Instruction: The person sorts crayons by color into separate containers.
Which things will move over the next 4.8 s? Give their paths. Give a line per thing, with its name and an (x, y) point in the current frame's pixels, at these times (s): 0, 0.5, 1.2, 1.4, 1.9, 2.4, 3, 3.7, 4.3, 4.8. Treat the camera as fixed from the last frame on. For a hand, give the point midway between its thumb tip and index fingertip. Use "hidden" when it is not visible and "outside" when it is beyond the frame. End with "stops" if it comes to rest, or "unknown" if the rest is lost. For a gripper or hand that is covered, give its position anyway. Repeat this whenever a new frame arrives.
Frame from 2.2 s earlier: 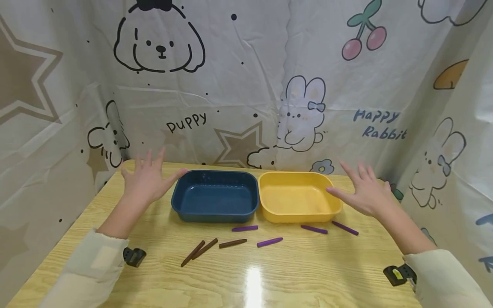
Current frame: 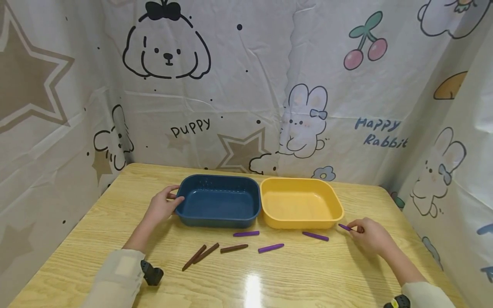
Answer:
purple crayon: (350, 229) (355, 222) (358, 220) (354, 215) (337, 204) (313, 198) (288, 193) (264, 191) (245, 188) (242, 202)
right hand: (346, 229) (350, 223) (353, 220) (349, 215) (334, 204) (311, 199) (286, 194) (263, 192) (244, 188) (246, 186)

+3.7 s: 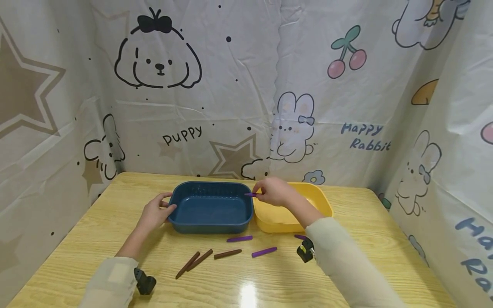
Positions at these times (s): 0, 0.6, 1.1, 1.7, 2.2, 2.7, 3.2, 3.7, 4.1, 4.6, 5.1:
purple crayon: (256, 195) (237, 193) (234, 206) stops
right hand: (255, 196) (236, 193) (238, 191) (251, 194) (266, 197) (284, 206) (300, 223) (311, 237) (314, 238) (311, 238) (307, 238)

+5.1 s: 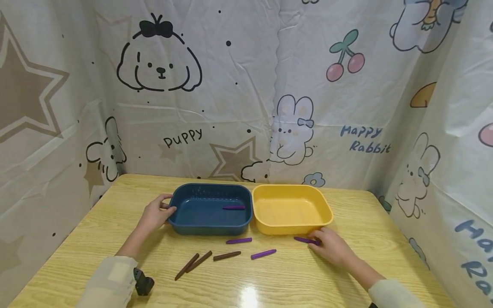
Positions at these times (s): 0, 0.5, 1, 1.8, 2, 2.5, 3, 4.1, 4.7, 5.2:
purple crayon: (307, 241) (307, 243) (308, 243) (301, 229) (297, 224) (288, 215) (281, 207) (255, 203) (245, 200) (237, 201)
right hand: (306, 240) (307, 241) (308, 242) (303, 229) (299, 226) (290, 217) (282, 209) (257, 204) (248, 202) (239, 202)

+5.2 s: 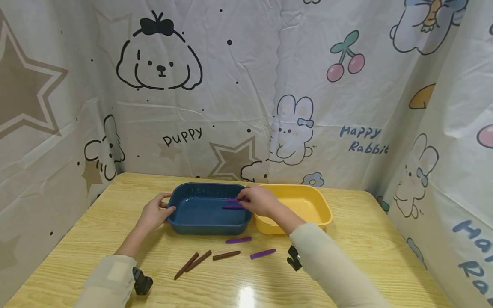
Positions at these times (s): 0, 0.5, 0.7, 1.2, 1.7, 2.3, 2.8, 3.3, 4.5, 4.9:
purple crayon: (237, 200) (230, 214) stops
purple crayon: (263, 253) (263, 253) (263, 253) (263, 253) (263, 253) (263, 253) (263, 253) (263, 253) (265, 248) (260, 235)
right hand: (239, 201) (235, 199) (237, 199) (242, 202) (247, 215) (258, 233) (266, 244) (268, 246) (264, 247) (259, 235)

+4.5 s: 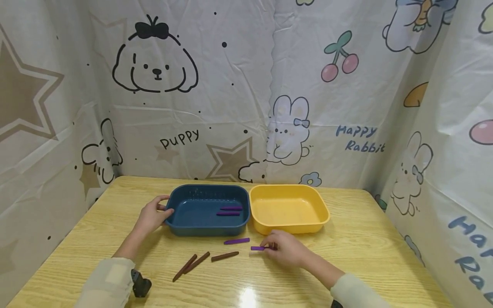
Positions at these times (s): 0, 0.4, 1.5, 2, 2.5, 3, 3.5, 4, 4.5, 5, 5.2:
purple crayon: (263, 248) (258, 236) (232, 207) (228, 207) (226, 223) stops
right hand: (262, 247) (257, 235) (233, 207) (228, 208) (226, 207) (232, 206) (234, 207) (239, 210) (244, 217) (249, 229) (249, 234)

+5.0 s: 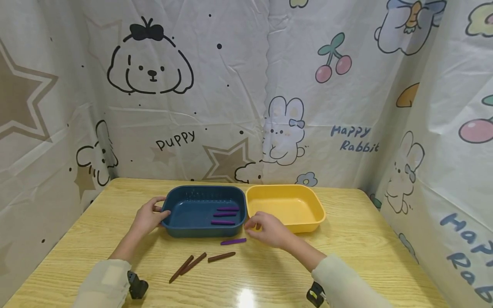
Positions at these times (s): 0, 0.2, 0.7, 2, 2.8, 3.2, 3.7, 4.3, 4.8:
purple crayon: (233, 241) (233, 241) (233, 241) (233, 242) (234, 244) (239, 243) (242, 234) (239, 219) (228, 211)
right hand: (245, 229) (245, 234) (241, 241) (235, 241) (236, 242) (239, 242) (243, 233) (239, 219) (229, 211)

